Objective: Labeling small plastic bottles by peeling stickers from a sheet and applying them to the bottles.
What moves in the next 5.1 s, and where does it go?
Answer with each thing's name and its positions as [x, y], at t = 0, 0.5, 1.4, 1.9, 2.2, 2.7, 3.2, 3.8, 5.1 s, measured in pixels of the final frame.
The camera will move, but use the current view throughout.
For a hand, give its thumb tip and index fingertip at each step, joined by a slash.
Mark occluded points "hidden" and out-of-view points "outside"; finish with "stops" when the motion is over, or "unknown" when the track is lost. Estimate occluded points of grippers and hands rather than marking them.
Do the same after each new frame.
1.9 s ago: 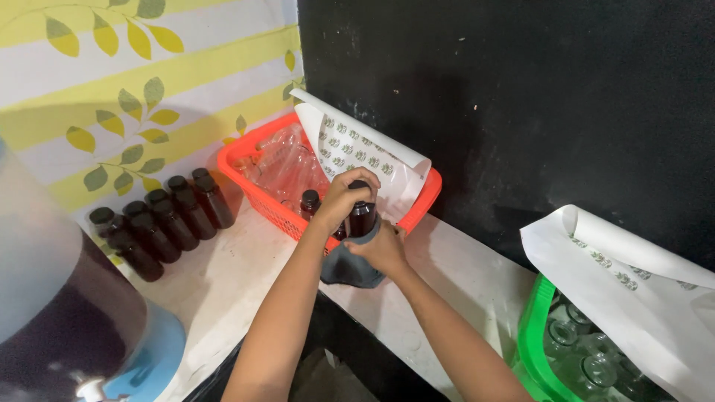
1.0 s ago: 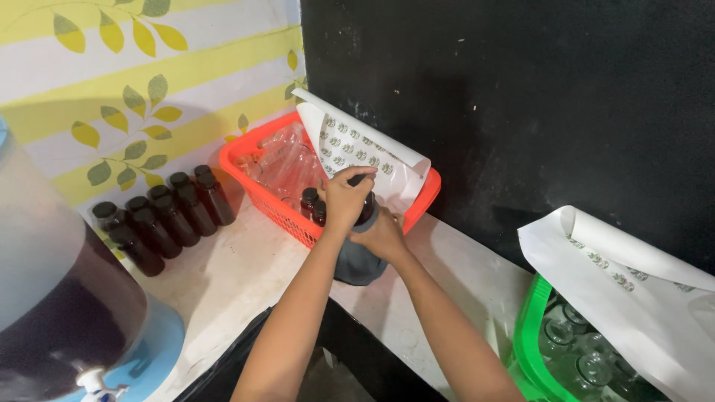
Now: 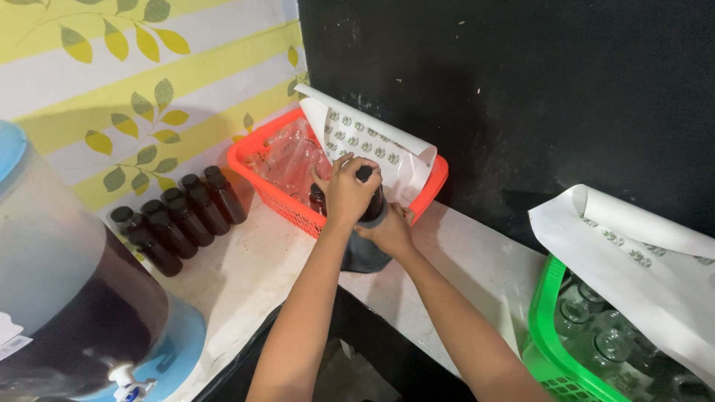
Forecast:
dark gray cloth: [364, 251] [363, 247] [362, 244] [360, 258] [370, 256] [355, 250] [379, 262] [362, 256] [369, 254]
left hand: [381, 173]/[379, 169] [379, 178]/[380, 175] [374, 187]/[391, 157] [383, 185]/[389, 159] [374, 175]/[369, 156] [377, 185]/[383, 163] [386, 175]/[377, 161] [388, 187]/[384, 156] [384, 191]/[394, 157]
right hand: [349, 230]/[372, 207] [338, 209]/[356, 180] [341, 203]/[364, 177] [349, 240]/[378, 214] [347, 225]/[366, 184] [341, 223]/[367, 199] [353, 232]/[374, 195] [350, 240]/[377, 217] [350, 221]/[366, 196]

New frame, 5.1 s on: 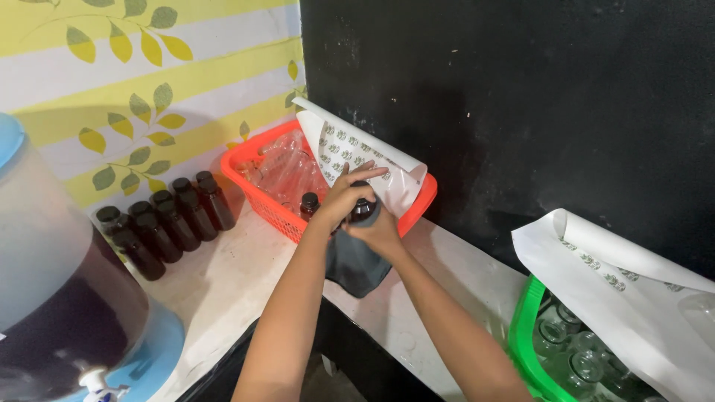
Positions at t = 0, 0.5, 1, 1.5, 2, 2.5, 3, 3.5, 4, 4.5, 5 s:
small bottle of dark tea with black cap: [361, 208] [360, 207] [340, 218] [288, 251] [273, 257] stops
dark gray cloth: [356, 262] [352, 247] [373, 267] [374, 251] [356, 215] stops
curled white sticker sheet: [360, 152] [360, 152] [360, 152] [360, 152] [359, 149] [362, 147] [433, 148] [448, 159] [476, 174] [476, 156] [461, 176]
left hand: [375, 202]/[385, 170] [377, 199]/[379, 167] [343, 190]/[341, 177] [284, 221]/[278, 212] [279, 236]/[273, 235] [288, 219]/[281, 211] [422, 206]/[415, 217] [446, 208]/[432, 213] [444, 201]/[440, 207] [417, 189]/[418, 183] [399, 191]/[404, 200]
right hand: [340, 230]/[357, 206] [334, 228]/[362, 195] [343, 249]/[359, 227] [341, 239]/[343, 237] [400, 187]/[403, 184] [409, 147]/[421, 130] [474, 107]/[485, 101] [561, 133]/[538, 138] [644, 150]/[602, 143] [557, 178]/[581, 154] [418, 203]/[402, 173]

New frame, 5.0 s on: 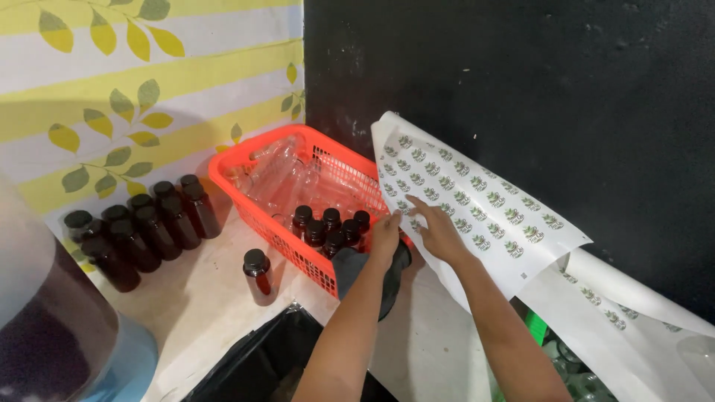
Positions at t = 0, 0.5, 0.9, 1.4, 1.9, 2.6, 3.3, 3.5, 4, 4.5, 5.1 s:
small bottle of dark tea with black cap: [259, 277] [259, 277] [259, 277] [259, 277] [259, 277] [259, 277] [259, 277] [259, 277] [258, 273] [252, 270] [327, 265]
curled white sticker sheet: [469, 207] [454, 219] [445, 215] [442, 213] [442, 211] [436, 208] [363, 138] [367, 161] [361, 170] stops
white tea logo sticker: hidden hidden hidden hidden hidden [403, 228] [466, 259] [445, 257] [402, 240] [371, 245] [339, 267]
left hand: [400, 213]/[403, 222] [398, 212]/[403, 216] [391, 218]/[395, 222] [388, 213]/[393, 214] [386, 211]/[391, 212] [379, 212]/[382, 210] [370, 177]/[371, 183] [359, 189]/[358, 186] [255, 257]/[234, 242] [269, 261]/[240, 254] [295, 223]/[324, 225]
right hand: [421, 231]/[406, 198] [401, 235]/[388, 198] [397, 236]/[392, 197] [396, 237]/[395, 191] [393, 238]/[390, 190] [406, 223]/[405, 222] [463, 242]/[465, 243] [444, 252]/[450, 246] [401, 241]/[422, 188] [369, 251]/[408, 192] [338, 259]/[385, 215]

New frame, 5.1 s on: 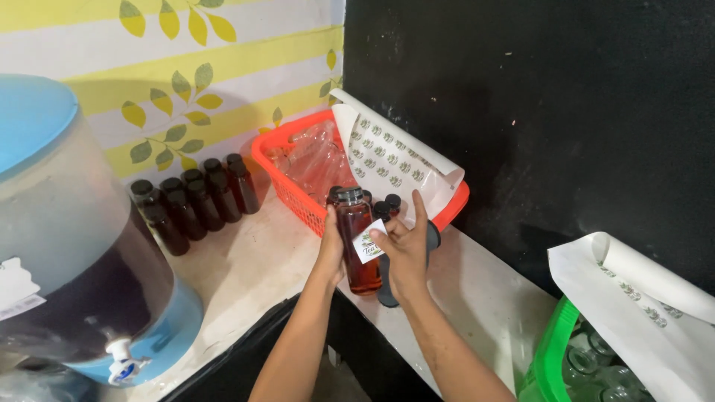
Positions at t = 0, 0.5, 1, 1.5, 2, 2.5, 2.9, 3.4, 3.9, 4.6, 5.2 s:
small bottle of dark tea with black cap: [357, 241] [355, 239] [350, 237] [347, 237] [342, 237] [337, 236] [336, 237] [335, 237] [326, 234] [323, 238] [370, 246]
white tea logo sticker: [370, 241] [361, 239] [355, 239] [352, 238] [348, 239] [337, 239] [336, 238] [339, 237] [329, 236] [328, 237] [371, 247]
left hand: [330, 198]/[357, 203] [333, 191]/[355, 195] [326, 195]/[348, 197] [323, 197]/[345, 199] [316, 198]/[337, 202] [308, 199]/[341, 203] [315, 199]/[345, 207] [312, 200]/[335, 207] [295, 203]/[327, 198] [326, 219]/[317, 201] [376, 228]/[374, 214]
right hand: [370, 232]/[417, 194] [366, 231]/[410, 205] [358, 230]/[401, 207] [355, 229]/[396, 208] [346, 229]/[383, 201] [350, 254]/[349, 220] [346, 249]/[346, 218] [320, 262]/[318, 229] [314, 278]/[307, 259] [361, 261]/[357, 257] [407, 216]/[399, 210]

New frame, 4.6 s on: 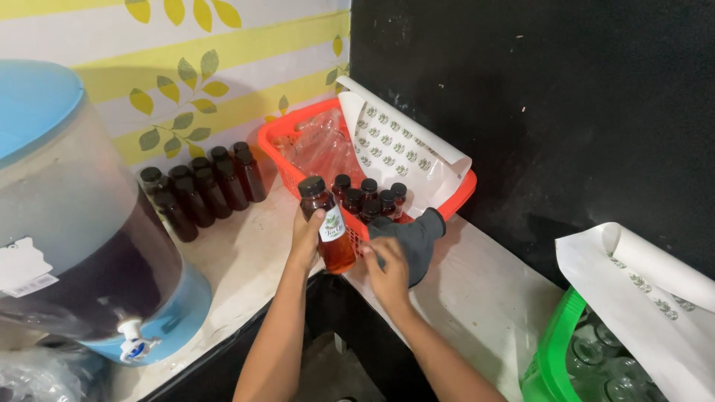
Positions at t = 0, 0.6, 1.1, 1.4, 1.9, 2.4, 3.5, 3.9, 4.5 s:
small bottle of dark tea with black cap: [327, 226] [374, 234] [378, 202] [387, 196] [385, 200] [389, 186] [390, 182] [386, 181] [391, 176]
dark gray cloth: [411, 246] [409, 251] [381, 236] [381, 244] [377, 242] [379, 232] [379, 230] [384, 224] [391, 226]
white tea logo sticker: [332, 226] [375, 236] [378, 224] [380, 217] [383, 206] hidden hidden hidden hidden
left hand: [330, 207]/[322, 190] [380, 216]/[379, 203] [392, 186]/[386, 170] [403, 183]/[394, 171] [403, 177]/[406, 180] [402, 168]/[400, 173] [397, 163]/[398, 161] [393, 165]/[399, 166] [393, 159]/[397, 160]
right hand: [365, 249]/[361, 246] [412, 206]/[405, 200] [385, 215]/[401, 193] [371, 211]/[393, 178] [362, 221]/[389, 191] [358, 196]/[381, 170] [360, 187]/[376, 164] [393, 180]/[390, 176] [375, 183]/[385, 169]

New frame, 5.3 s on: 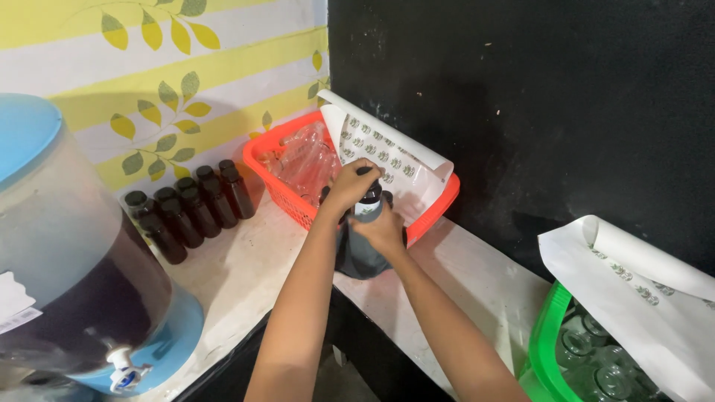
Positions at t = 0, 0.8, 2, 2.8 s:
small bottle of dark tea with black cap: [368, 201] [368, 198] [365, 202] [366, 186]
right hand: [345, 222]/[371, 199] [342, 219]/[373, 198] [344, 237]/[372, 207] [344, 203]/[367, 177]

